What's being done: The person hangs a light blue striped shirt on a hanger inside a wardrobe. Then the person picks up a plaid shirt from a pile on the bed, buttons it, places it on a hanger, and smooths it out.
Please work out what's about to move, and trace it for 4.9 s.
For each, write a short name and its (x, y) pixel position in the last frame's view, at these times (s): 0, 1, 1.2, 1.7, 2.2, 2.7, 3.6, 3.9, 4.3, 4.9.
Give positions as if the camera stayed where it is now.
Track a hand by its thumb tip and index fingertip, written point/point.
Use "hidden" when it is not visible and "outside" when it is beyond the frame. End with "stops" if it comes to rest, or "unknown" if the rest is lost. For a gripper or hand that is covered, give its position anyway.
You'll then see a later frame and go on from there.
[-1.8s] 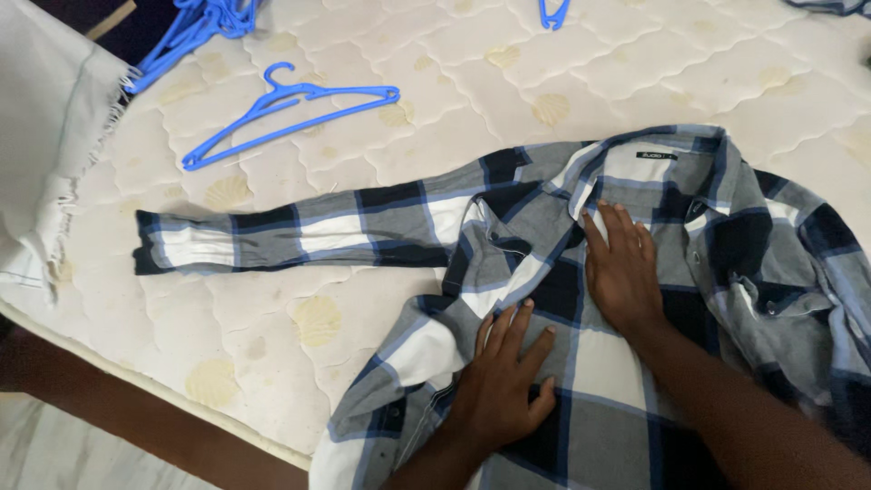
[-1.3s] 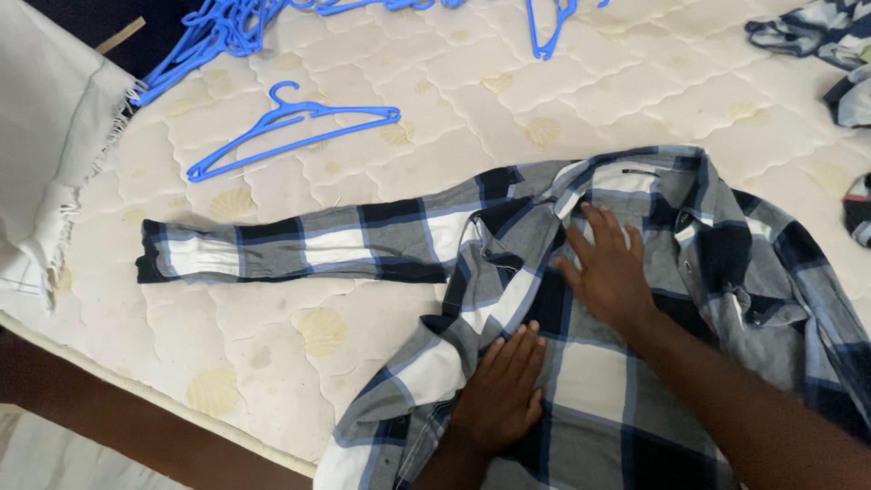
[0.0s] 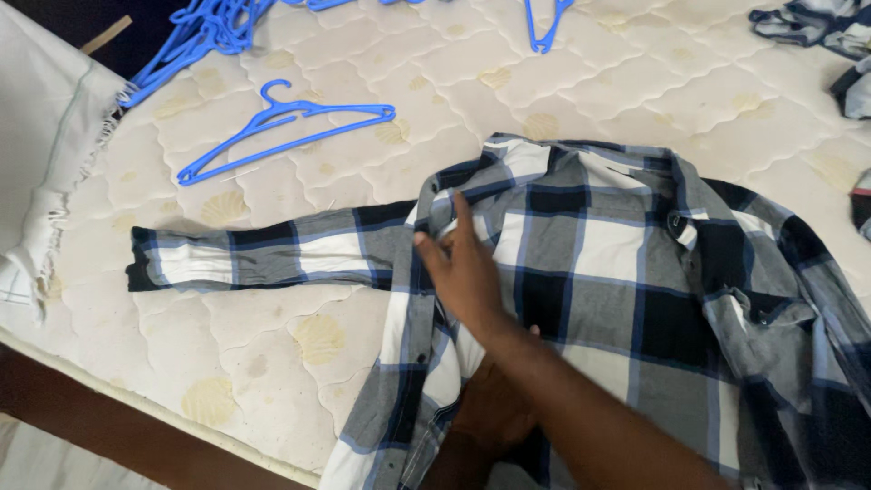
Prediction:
black, white and gray plaid shirt: (592, 320) (571, 364) (591, 353) (581, 336) (587, 324) (597, 357) (626, 376) (620, 367) (614, 366) (611, 364)
left hand: (548, 398)/(546, 355) (543, 392)/(542, 350) (621, 338)/(636, 298) (721, 215)/(704, 196) (761, 230)/(744, 198) outside outside/(478, 397) outside/(423, 468) outside outside/(503, 471)
right hand: (419, 241)/(459, 201) (691, 371)/(720, 320) (675, 362)/(708, 315) (802, 282)/(835, 230) (803, 278)/(818, 233) outside outside/(676, 409) outside/(666, 406) stops

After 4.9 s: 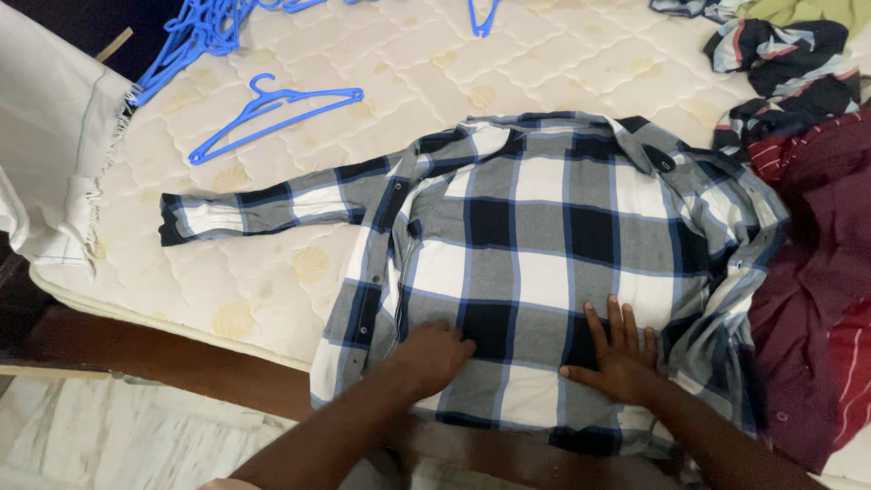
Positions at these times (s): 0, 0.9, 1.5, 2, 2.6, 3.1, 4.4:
black, white and gray plaid shirt: (544, 272) (538, 267) (539, 268) (539, 275) (542, 297) (547, 329) (518, 290)
left hand: (457, 361)/(463, 351) (478, 383)/(464, 358) (451, 411)/(451, 376) (506, 273)/(506, 241) (487, 204)/(459, 167) (487, 220)/(458, 186) (400, 162)/(395, 158)
right hand: (563, 373)/(590, 309) (556, 364)/(585, 301) (646, 426)/(651, 402) (538, 285)/(541, 256) (543, 227)/(567, 187) (551, 206)/(572, 170) (520, 204)/(534, 186)

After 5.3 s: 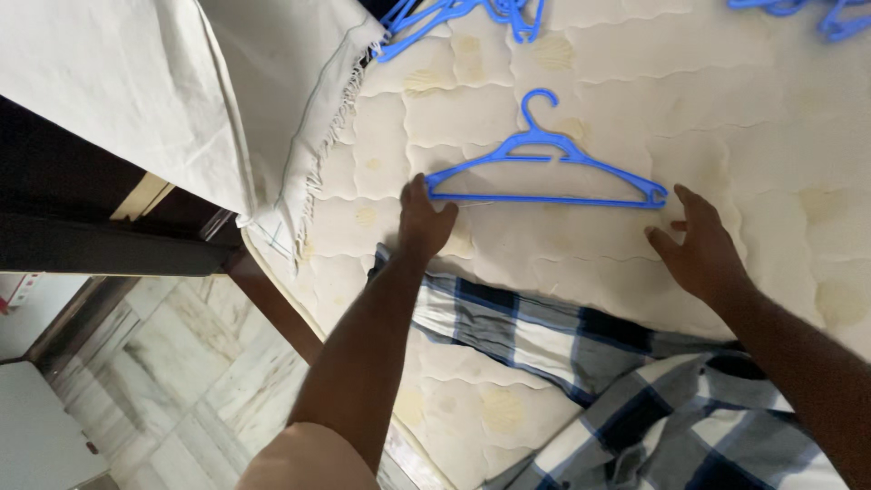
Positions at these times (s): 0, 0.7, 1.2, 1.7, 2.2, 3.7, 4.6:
black, white and gray plaid shirt: (721, 449) (721, 449) (721, 449) (721, 449) outside outside outside
blue plastic hanger: (542, 169) (563, 224) (870, 429) outside outside outside outside
left hand: (453, 205)/(418, 171) (448, 209)/(453, 205) (686, 341)/(693, 337) (729, 451)/(729, 441) (773, 466)/(764, 432) outside outside
right hand: (649, 232)/(682, 189) (657, 252)/(653, 254) outside outside outside outside outside

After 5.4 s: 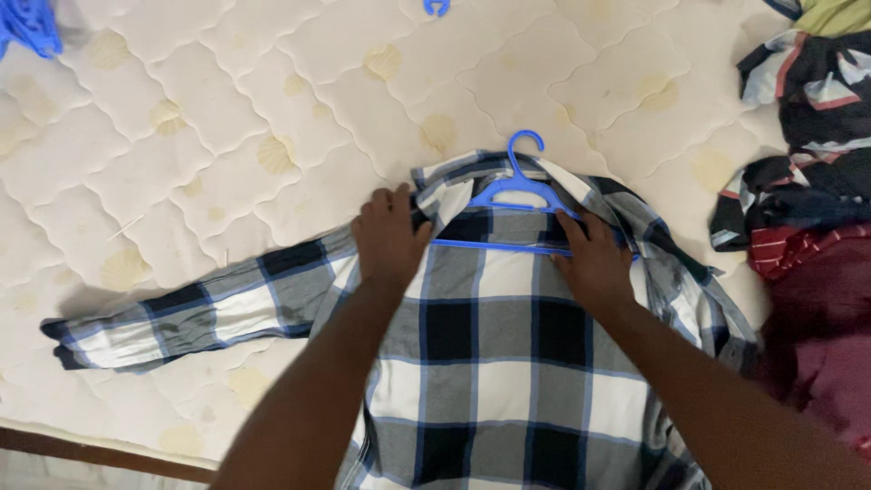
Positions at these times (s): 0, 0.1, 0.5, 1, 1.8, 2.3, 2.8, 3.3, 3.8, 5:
black, white and gray plaid shirt: (504, 347) (503, 349) (510, 355) (517, 354) (523, 354) (528, 346) (531, 348) (531, 346) (522, 342) (529, 346)
blue plastic hanger: (519, 211) (517, 211) (524, 216) (529, 213) (533, 187) stops
left hand: (428, 225)/(406, 196) (440, 230)/(416, 209) (492, 244)/(482, 233) (500, 249)/(482, 243) (522, 277)/(518, 252) (543, 283)/(549, 247) (559, 274)/(551, 258) (519, 233)/(515, 218) (510, 235)/(514, 219) (521, 230)/(519, 225)
right hand: (550, 261)/(560, 211) (549, 261)/(559, 211) (551, 261)/(561, 215) (579, 265)/(599, 223) (693, 225)/(703, 212) (634, 265)/(668, 221) (603, 274)/(601, 281) (539, 251)/(557, 249) (542, 237)/(555, 244) (535, 236)/(541, 247)

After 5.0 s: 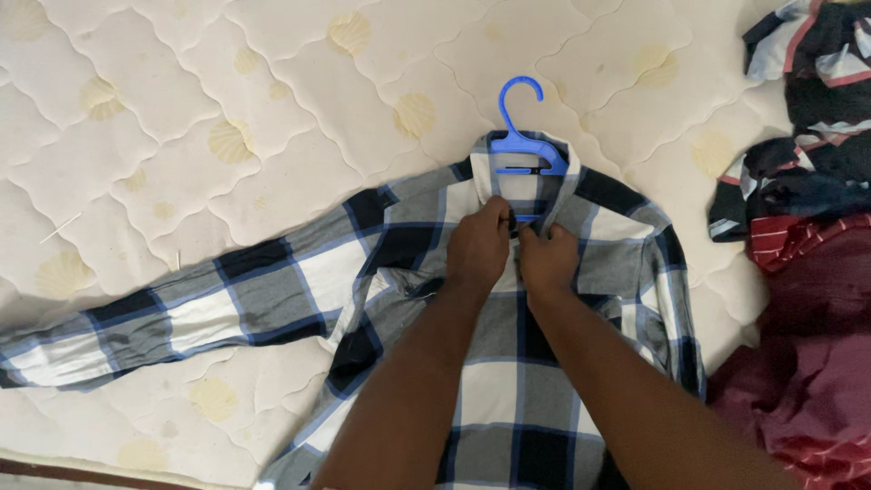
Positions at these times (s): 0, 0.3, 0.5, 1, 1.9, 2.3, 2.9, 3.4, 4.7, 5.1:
black, white and gray plaid shirt: (514, 347) (512, 346) (511, 347) (518, 346) (515, 347) (512, 347) (511, 346) (510, 345) (498, 359) (490, 354)
left hand: (507, 224)/(505, 218) (505, 220)/(502, 216) (505, 224)/(505, 221) (510, 221)/(510, 222) (514, 225)/(508, 217) (521, 222)/(505, 218) (511, 232)/(509, 221) (511, 220)/(500, 221) (473, 279)/(473, 256) (478, 276)/(474, 255)
right hand: (523, 229)/(529, 241) (529, 242)/(531, 238) (528, 241)/(528, 244) (512, 231)/(512, 231) (519, 221)/(524, 232) (520, 227)/(516, 231) (520, 231)/(518, 240) (517, 231)/(516, 234) (540, 294)/(546, 273) (542, 283)/(551, 274)

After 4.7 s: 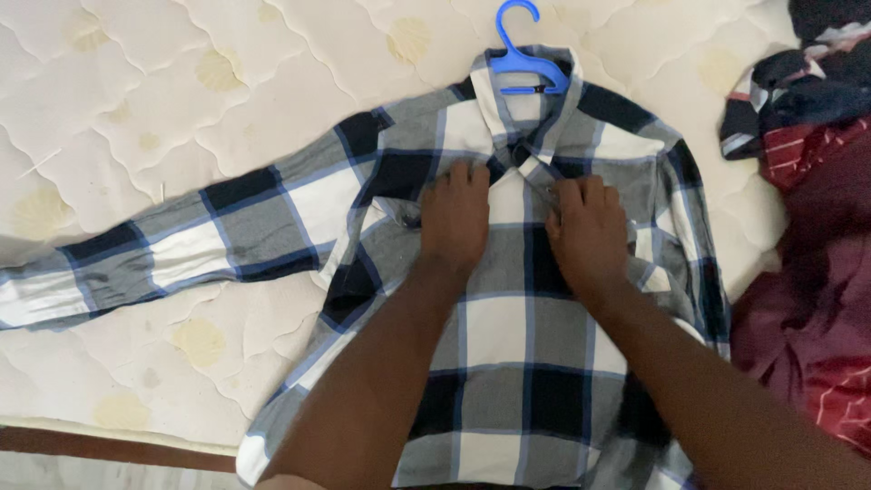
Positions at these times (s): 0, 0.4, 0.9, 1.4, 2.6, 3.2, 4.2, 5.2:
black, white and gray plaid shirt: (514, 286) (507, 281) (509, 294) (496, 334) (489, 346) (487, 336) (495, 330) (492, 338)
left hand: (485, 201)/(484, 177) (490, 197)/(485, 174) (490, 225)/(493, 210) (353, 336)/(355, 306) (324, 382)/(300, 367) (306, 375)/(300, 366) (316, 314)/(287, 294) (321, 377)/(290, 348)
right hand: (555, 214)/(560, 189) (557, 196)/(566, 186) (523, 242)/(541, 203) (446, 361)/(450, 331) (348, 438)/(369, 383) (441, 454)/(449, 428) (461, 368)/(466, 378) (460, 449)/(476, 434)

